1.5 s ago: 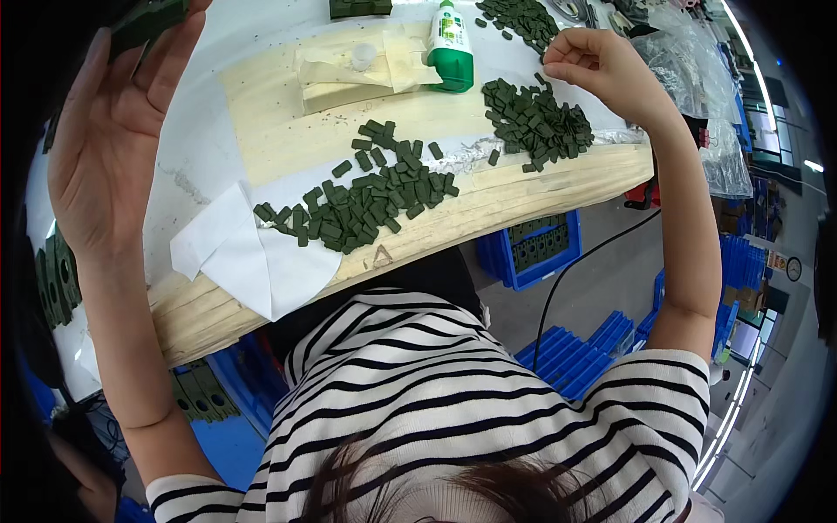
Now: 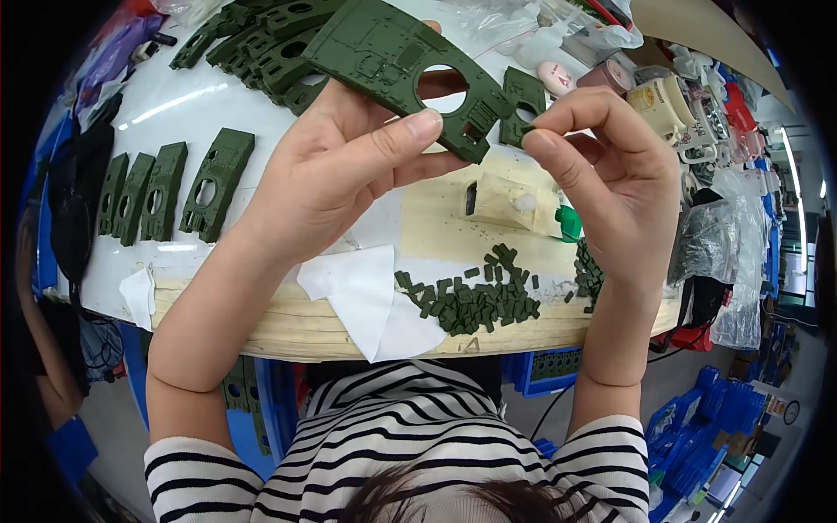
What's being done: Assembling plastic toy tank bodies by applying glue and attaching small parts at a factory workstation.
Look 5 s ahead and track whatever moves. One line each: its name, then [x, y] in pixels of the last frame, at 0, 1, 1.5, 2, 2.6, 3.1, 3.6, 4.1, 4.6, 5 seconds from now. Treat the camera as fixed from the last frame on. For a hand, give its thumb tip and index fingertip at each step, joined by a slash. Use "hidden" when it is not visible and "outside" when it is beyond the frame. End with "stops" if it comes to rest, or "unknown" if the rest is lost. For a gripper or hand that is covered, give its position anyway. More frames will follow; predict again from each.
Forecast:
green toy tank hull: [408, 72] [427, 87] [430, 85] [430, 83] [428, 86] [427, 87] [428, 88] [431, 89] [476, 87] [188, 132]
small green rectangular hatch: [526, 129] [485, 153] [483, 156] [478, 153] [479, 156] [477, 159] [480, 162] [481, 167] hidden hidden
left hand: [429, 98]/[432, 35] [442, 124]/[442, 52] [440, 127]/[445, 54] [442, 128]/[441, 52] [443, 131]/[439, 50] [446, 132]/[445, 50] [450, 135]/[450, 48] [456, 139]/[457, 46] [452, 118]/[471, 77] [134, 189]/[165, 130]
right hand: [536, 142]/[537, 124] [501, 167]/[509, 151] [499, 169]/[508, 153] [497, 164]/[509, 150] [499, 166]/[511, 155] [501, 167]/[515, 154] [502, 158]/[524, 144] [504, 161]/[524, 154] [573, 123]/[576, 127] [512, 173]/[534, 160]

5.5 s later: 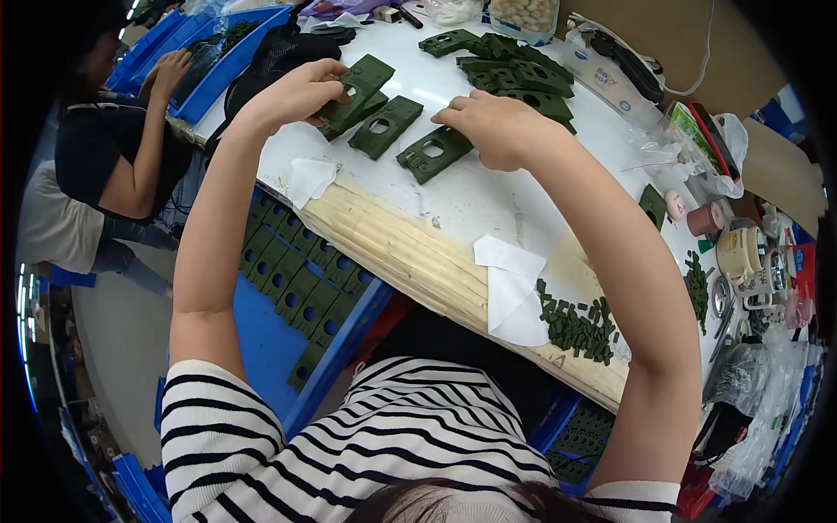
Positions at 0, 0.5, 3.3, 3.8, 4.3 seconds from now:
green toy tank hull: [353, 92] [355, 110] [361, 113] stops
green toy tank hull: [438, 149] [507, 196] [625, 286] [631, 289] [605, 288]
left hand: [339, 88]/[350, 74] [339, 98]/[338, 91] unknown
right hand: [487, 142]/[452, 124] [549, 208]/[530, 170] [641, 306]/[655, 273] [640, 307]/[655, 276] [620, 310]/[628, 265]

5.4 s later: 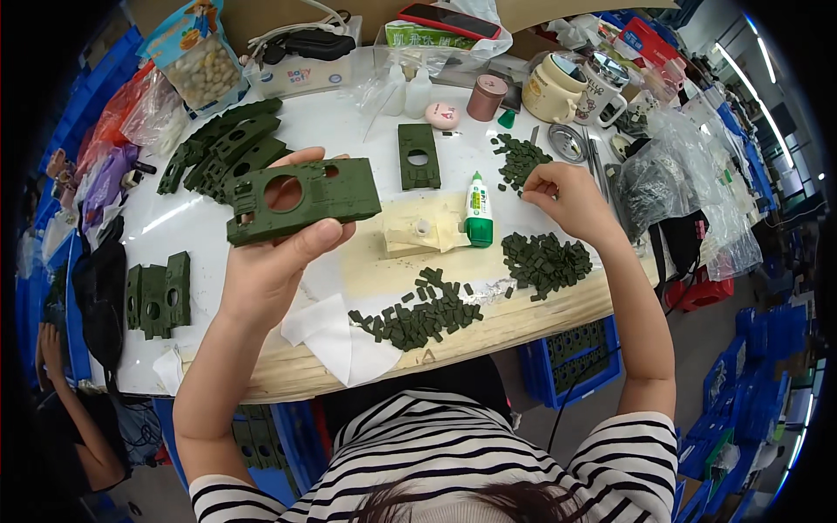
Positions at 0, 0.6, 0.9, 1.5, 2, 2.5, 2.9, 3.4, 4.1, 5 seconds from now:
green toy tank hull: [303, 199] [307, 215] [313, 220] [322, 238] [326, 244] [331, 249] [333, 253] [334, 255] stops
small green rounded hatch: [522, 192] [479, 159] [380, 190] [380, 204] [376, 210] [371, 219] [366, 222] stops
left hand: [336, 226]/[315, 158] [339, 240]/[328, 178] [346, 244]/[331, 183] [360, 262]/[339, 196] [365, 274]/[339, 201] [366, 273]/[346, 204] [369, 276]/[350, 207] stops
right hand: [531, 195]/[536, 191] [486, 160]/[491, 152] [392, 193]/[375, 177] [388, 204]/[382, 193] [387, 214]/[386, 206] [379, 227]/[385, 221] [377, 227]/[380, 224] [377, 231]/[380, 224] [375, 230]/[379, 224] [377, 230]/[388, 223]

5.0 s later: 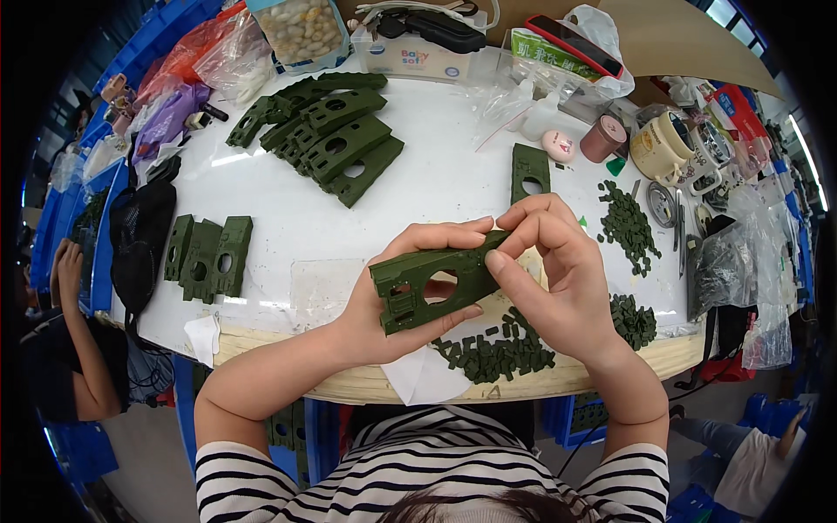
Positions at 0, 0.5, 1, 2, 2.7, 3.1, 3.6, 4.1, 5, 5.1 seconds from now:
green toy tank hull: [442, 284] [434, 271] [426, 239] [444, 241] [453, 264] [456, 268] [464, 278] [470, 290] stops
small green rectangular cover: hidden hidden hidden [558, 336] [511, 209] [501, 216] [504, 225] [464, 264] [456, 265] [455, 266]
left hand: [470, 310]/[477, 240] [466, 311]/[470, 232] [447, 284]/[444, 197] [461, 289]/[466, 200] [460, 294]/[479, 219] [459, 301]/[478, 224] [464, 309]/[484, 232] [467, 327]/[480, 245] [469, 329]/[477, 236] [470, 328]/[476, 234]
right hand: [494, 265]/[506, 260] [510, 252]/[525, 244] [633, 274]/[638, 271] [568, 337]/[565, 325] [521, 211]/[509, 196] [512, 215]/[500, 207] [510, 229]/[505, 221] [480, 277]/[483, 262] [474, 275]/[479, 268] [474, 275]/[479, 267]

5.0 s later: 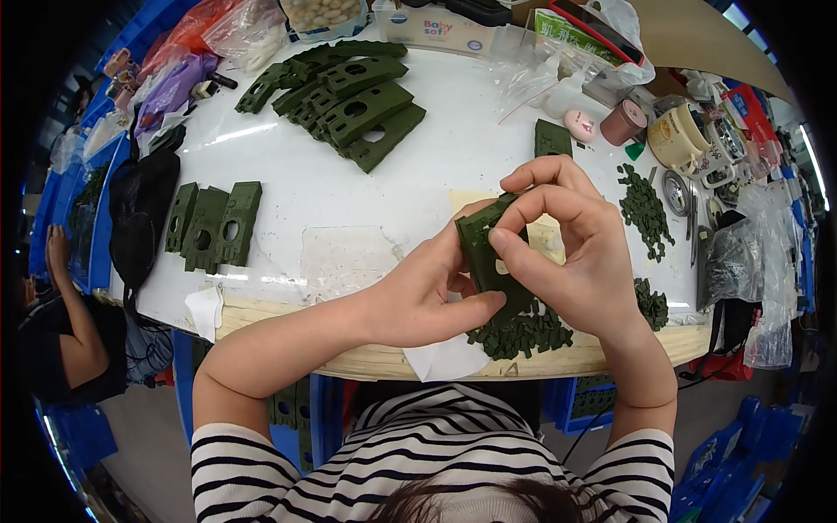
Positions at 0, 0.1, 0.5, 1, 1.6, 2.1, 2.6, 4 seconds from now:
green toy tank hull: [494, 260] [494, 260] [493, 259] [501, 273] [488, 329] [464, 214] [455, 204] [450, 195]
small green rectangular cover: [487, 233] [486, 233] [485, 232] [487, 225] [501, 279] [528, 205] [519, 206] [512, 203]
left hand: [495, 301]/[503, 206] [496, 300]/[502, 204] [494, 298]/[501, 199] [495, 304]/[520, 220] [452, 357]/[519, 309] [492, 279]/[488, 157] [486, 239]/[487, 157] [479, 221]/[481, 155]
right hand: [505, 244]/[510, 236] [505, 243]/[510, 236] [502, 243]/[510, 234] [542, 224]/[559, 201] [539, 366]/[493, 232] [489, 272]/[532, 188] [642, 276]/[645, 271] [640, 288]/[651, 286]

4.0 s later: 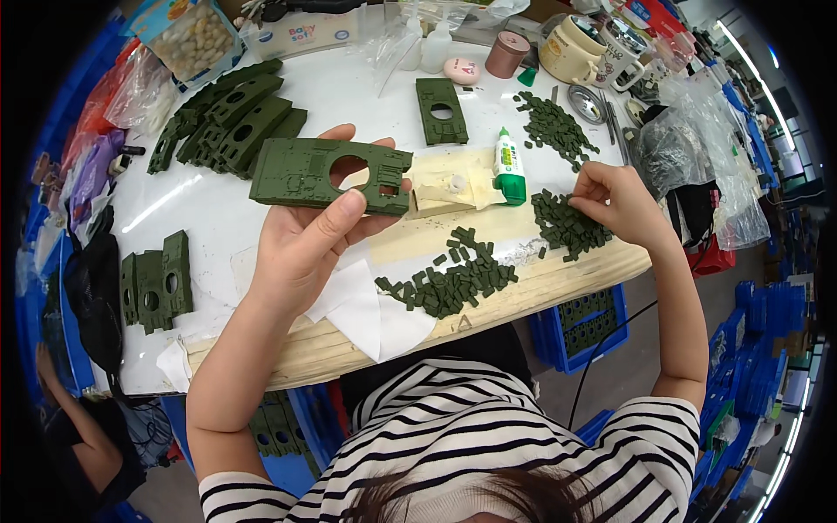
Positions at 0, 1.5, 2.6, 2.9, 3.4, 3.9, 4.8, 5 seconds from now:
green toy tank hull: [331, 175] [332, 173] [320, 159] [322, 161] [322, 160] [322, 159] [303, 149] [303, 148]
small green rectangular hatch: hidden [560, 179] [393, 169] [383, 183] [380, 187] [379, 189] [360, 175] [359, 177]
left hand: [357, 187]/[354, 129] [363, 190]/[352, 125] [343, 172]/[331, 122] [350, 179]/[337, 124] [349, 178]/[336, 122] [351, 178]/[335, 122] [328, 167]/[313, 111] [326, 168]/[316, 109]
right hand: [576, 205]/[587, 199] [564, 185]/[560, 179] [409, 169]/[408, 161] [401, 187]/[404, 177] [396, 187]/[402, 175] [399, 185]/[406, 173] [397, 191]/[374, 168] [396, 191]/[372, 168]

